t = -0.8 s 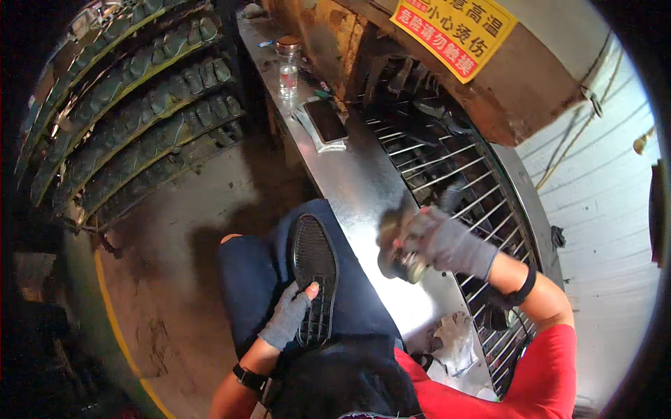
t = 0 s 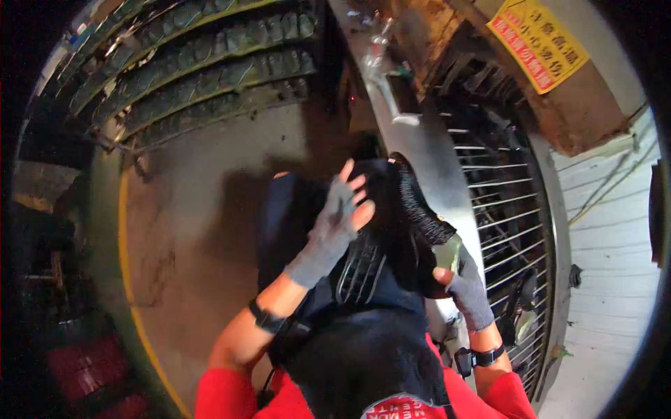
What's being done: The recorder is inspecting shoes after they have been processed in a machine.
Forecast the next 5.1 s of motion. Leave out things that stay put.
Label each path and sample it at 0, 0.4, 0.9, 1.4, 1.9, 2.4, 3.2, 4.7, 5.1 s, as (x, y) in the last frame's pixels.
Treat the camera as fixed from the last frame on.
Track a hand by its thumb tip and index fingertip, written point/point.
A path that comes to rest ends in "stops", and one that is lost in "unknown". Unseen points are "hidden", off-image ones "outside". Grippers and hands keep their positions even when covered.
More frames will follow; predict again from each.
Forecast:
glossy black shoe upper on green last: (421, 218) (385, 231) (415, 221) (376, 227) (380, 235) (359, 250) (403, 237) (391, 294) (382, 313)
black rubber shoe sole: (365, 246) (347, 243) (355, 200) (345, 214) (347, 205) (349, 200) (367, 228) (358, 289) (348, 333)
left hand: (362, 201)/(349, 167) (351, 164)/(375, 155) (343, 139)/(365, 135) (339, 143)/(375, 136) (390, 239)/(382, 154) (360, 263)/(328, 159) (373, 224)/(372, 200) (363, 228)/(376, 249) (345, 193)/(356, 198)
right hand: (433, 271)/(441, 236) (415, 242)/(381, 249) (441, 215)/(399, 222) (408, 219)/(370, 223) (413, 228)/(371, 234) (396, 253)/(365, 253) (400, 273)/(391, 214) (374, 327)/(381, 266) (402, 330)/(366, 278)

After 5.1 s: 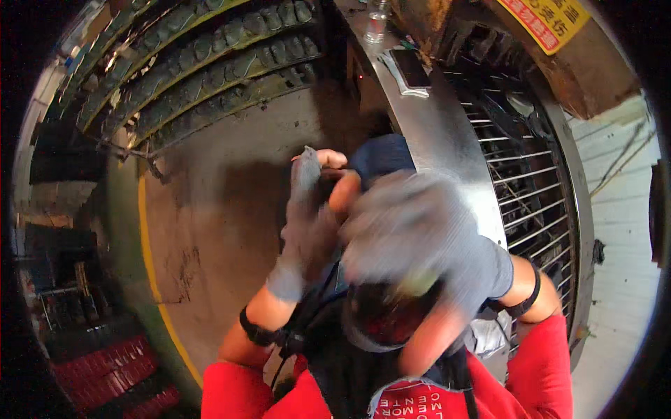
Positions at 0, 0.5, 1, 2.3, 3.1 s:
glossy black shoe upper on green last: (390, 304) (343, 223) (369, 236) (371, 181) (344, 171)
black rubber shoe sole: (354, 325) (376, 189) hidden (343, 201) (379, 162)
left hand: (347, 177)/(362, 180) (290, 211)/(345, 186) (349, 245)/(342, 205) (339, 164)/(327, 139) (329, 172)/(356, 158)
right hand: (407, 324)/(372, 266) (362, 252)/(388, 170) (366, 254)/(363, 157) (387, 194)/(372, 193) (417, 180)/(387, 152)

